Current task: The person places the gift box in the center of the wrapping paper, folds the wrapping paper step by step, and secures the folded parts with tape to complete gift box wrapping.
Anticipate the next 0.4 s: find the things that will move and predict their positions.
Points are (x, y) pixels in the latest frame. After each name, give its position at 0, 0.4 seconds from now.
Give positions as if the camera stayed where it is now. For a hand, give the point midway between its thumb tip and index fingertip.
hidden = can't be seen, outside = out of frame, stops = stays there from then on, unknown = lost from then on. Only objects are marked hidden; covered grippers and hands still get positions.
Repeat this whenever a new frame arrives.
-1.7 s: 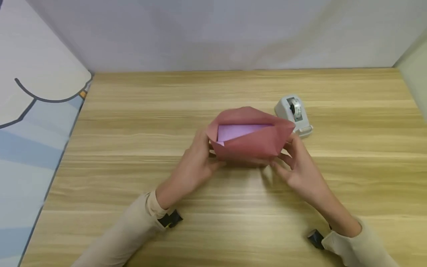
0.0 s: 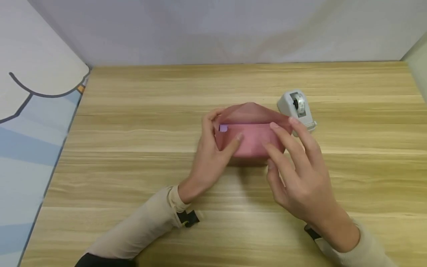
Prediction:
right hand: (266, 147) (244, 150)

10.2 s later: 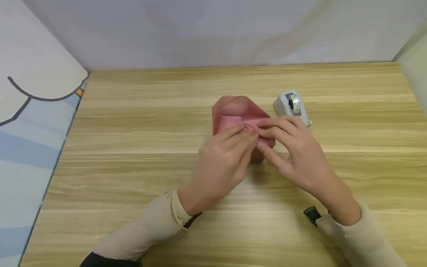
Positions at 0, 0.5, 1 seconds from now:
left hand: (247, 137) (214, 114) (224, 131)

